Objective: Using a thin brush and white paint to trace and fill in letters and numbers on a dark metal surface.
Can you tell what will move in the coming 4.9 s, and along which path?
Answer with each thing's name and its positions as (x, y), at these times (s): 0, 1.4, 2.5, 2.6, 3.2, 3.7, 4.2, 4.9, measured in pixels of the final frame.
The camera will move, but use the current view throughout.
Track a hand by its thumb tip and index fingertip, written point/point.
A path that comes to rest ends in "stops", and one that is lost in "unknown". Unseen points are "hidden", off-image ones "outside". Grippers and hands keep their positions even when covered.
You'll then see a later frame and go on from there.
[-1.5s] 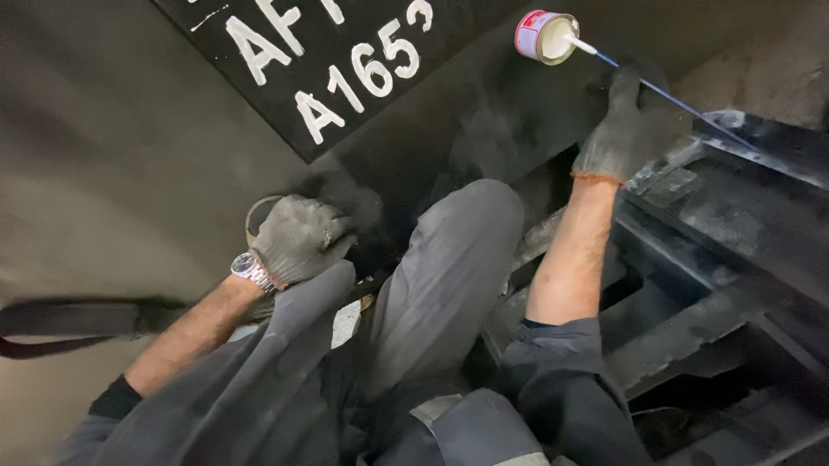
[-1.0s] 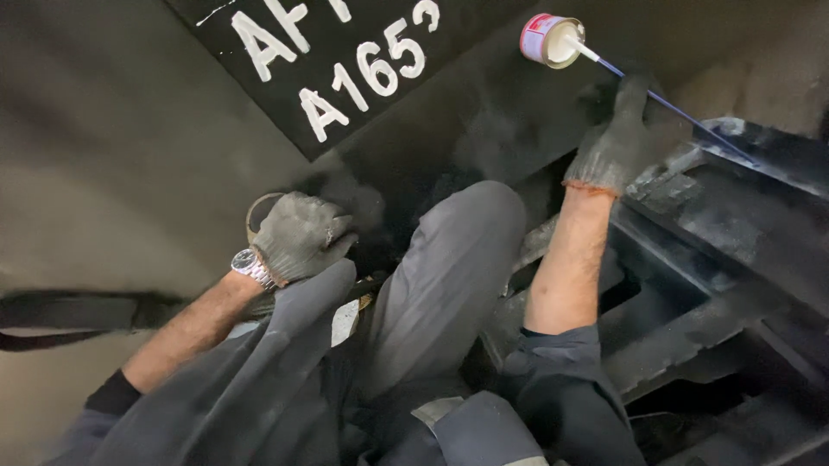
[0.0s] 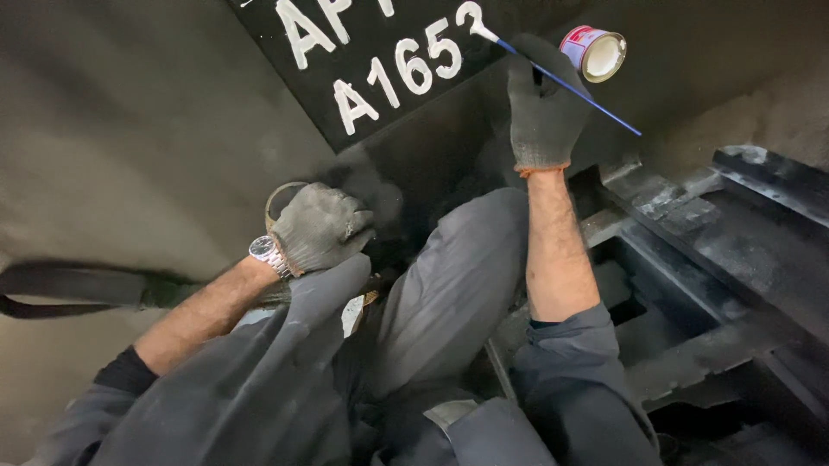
thin blue paintbrush: (557, 80) (559, 87) (538, 100) (542, 98) (568, 92) (569, 82) (562, 84) (682, 108)
right hand: (516, 58)/(523, 39) (521, 66)/(527, 53) (505, 71)/(509, 60) (502, 77)/(505, 64) (531, 66)/(537, 56) (532, 61)/(537, 59) (521, 65)/(528, 56) (646, 80)/(660, 66)

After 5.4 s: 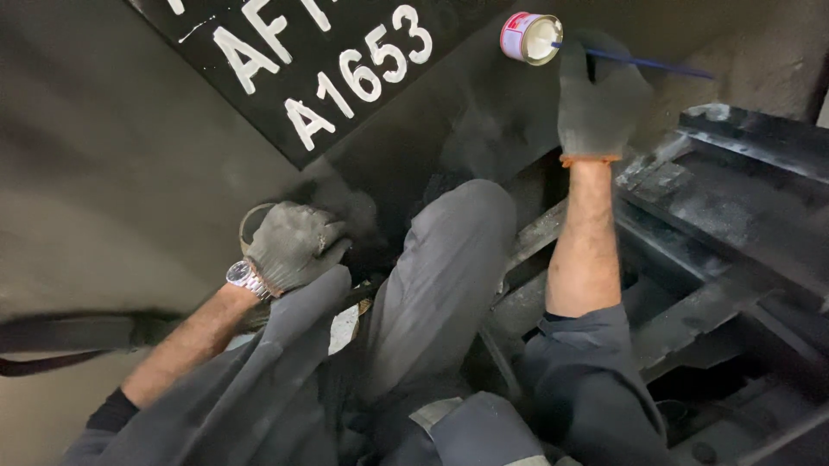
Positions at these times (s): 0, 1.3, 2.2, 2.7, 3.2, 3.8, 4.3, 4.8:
thin blue paintbrush: (624, 60) (588, 60) (511, 55) (513, 62) (513, 60) (521, 69) (519, 67) (537, 80)
right hand: (573, 48)/(578, 43) (558, 37)/(558, 22) (477, 26)/(481, 11) (484, 39)/(481, 22) (476, 35)/(479, 18) (486, 43)/(488, 30) (489, 39)/(491, 25) (494, 56)/(496, 44)

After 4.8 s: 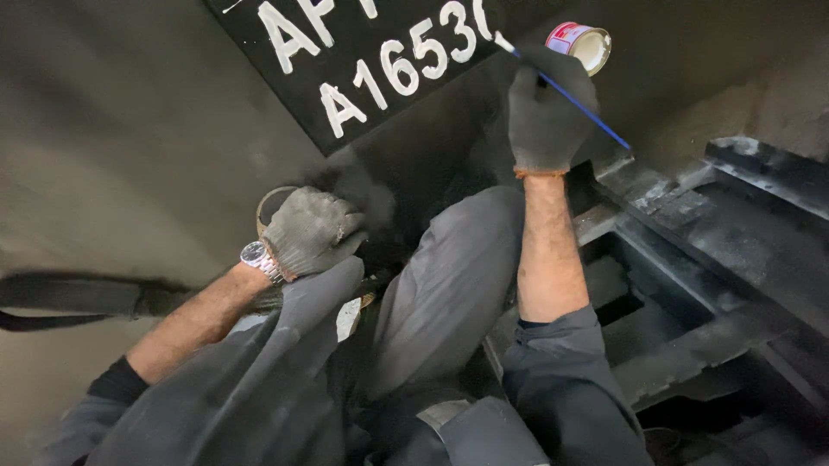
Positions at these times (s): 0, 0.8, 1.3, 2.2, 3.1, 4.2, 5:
thin blue paintbrush: (562, 91) (569, 51) (569, 54) (564, 58) (544, 68) (537, 78) (534, 81)
right hand: (521, 66)/(524, 54) (526, 29)/(528, 25) (529, 22)/(535, 7) (530, 27)/(529, 11) (506, 39)/(508, 26) (514, 50)/(511, 36) (508, 54)/(509, 38)

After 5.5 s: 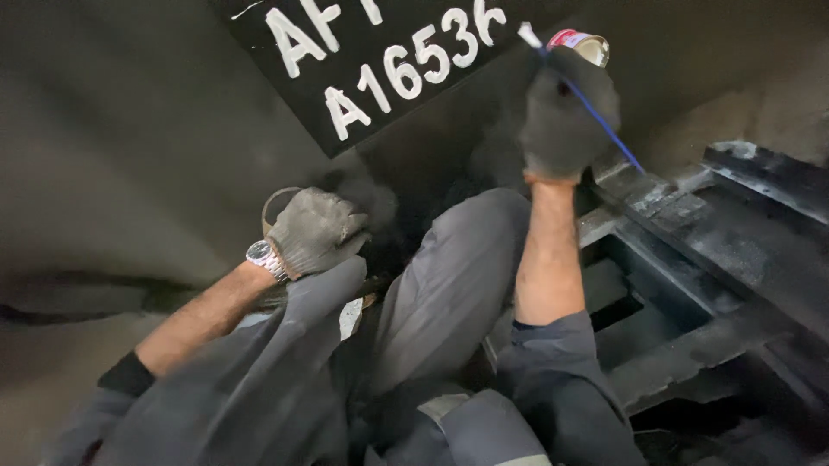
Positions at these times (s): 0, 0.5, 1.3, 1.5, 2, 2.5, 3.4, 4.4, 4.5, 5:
thin blue paintbrush: (583, 100) (573, 104) (563, 110) (558, 105) (586, 83) (707, 144) hidden (637, 47) (647, 49) (680, 99)
small can of white paint: (579, 49) (579, 49) (579, 49) (592, 65) (663, 45) (563, 136) stops
left hand: (362, 239)/(359, 226) (386, 235)/(378, 229) (375, 247)/(372, 234) (374, 248)/(370, 235) (373, 256)/(371, 243) (352, 258)/(349, 248) (189, 383)/(181, 380) (319, 303)/(315, 290) (324, 301)/(321, 289) (329, 295)/(327, 282)
right hand: (546, 71)/(542, 59) (575, 142)/(595, 132) (561, 116)/(550, 96) (557, 109)/(542, 93) (587, 83)/(574, 70) (590, 93)/(579, 80) (303, 33)/(297, 19) (582, 51)/(587, 42) (590, 53)/(602, 50) (632, 82)/(632, 89)

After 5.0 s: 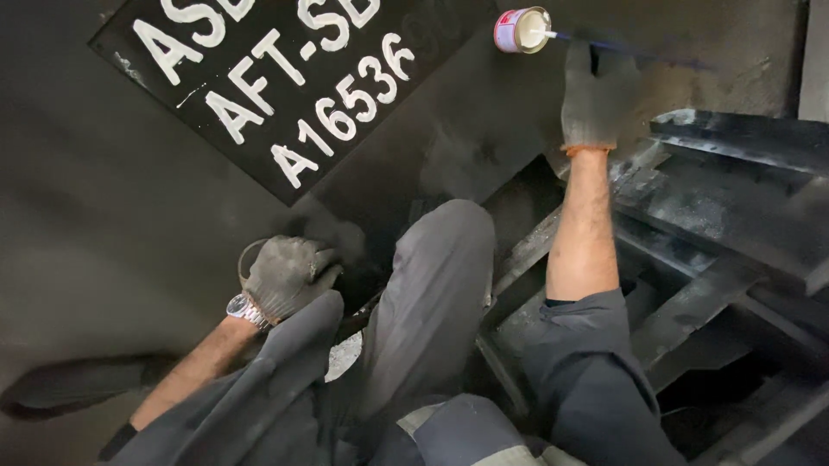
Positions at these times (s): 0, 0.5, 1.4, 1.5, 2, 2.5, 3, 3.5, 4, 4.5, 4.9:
thin blue paintbrush: (624, 50) (616, 54) (536, 89) (521, 92) (490, 94) (492, 91) (494, 85) (497, 92) (493, 100) (486, 99) (494, 100)
right hand: (581, 41)/(583, 50) (607, 43)/(606, 47) (511, 76)/(515, 58) (486, 81)/(495, 64) (458, 80)/(460, 65) (458, 74)/(461, 57) (458, 74)/(463, 58) (461, 75)/(464, 63) (455, 86)/(457, 75) (448, 80)/(451, 69) (457, 89)/(461, 77)

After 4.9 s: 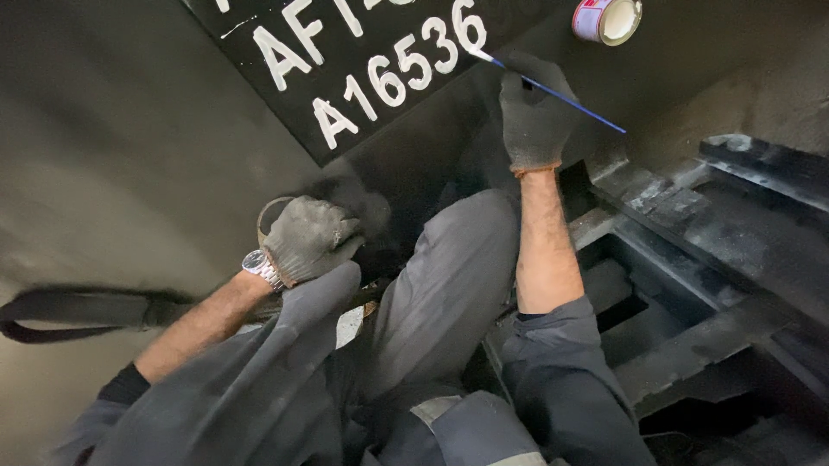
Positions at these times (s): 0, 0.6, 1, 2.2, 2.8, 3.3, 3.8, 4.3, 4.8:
thin blue paintbrush: (547, 89) (565, 89) (690, 57) (704, 49) (675, 86) (672, 87) (568, 42) (577, 36) (586, 40)
right hand: (509, 73)/(515, 60) (526, 66)/(534, 53) (670, 40)/(691, 48) (697, 40)/(682, 39) (680, 67)/(663, 62) (670, 75)/(652, 63) (527, 17)/(534, 0) (538, 13)/outside (547, 20)/(551, 9)

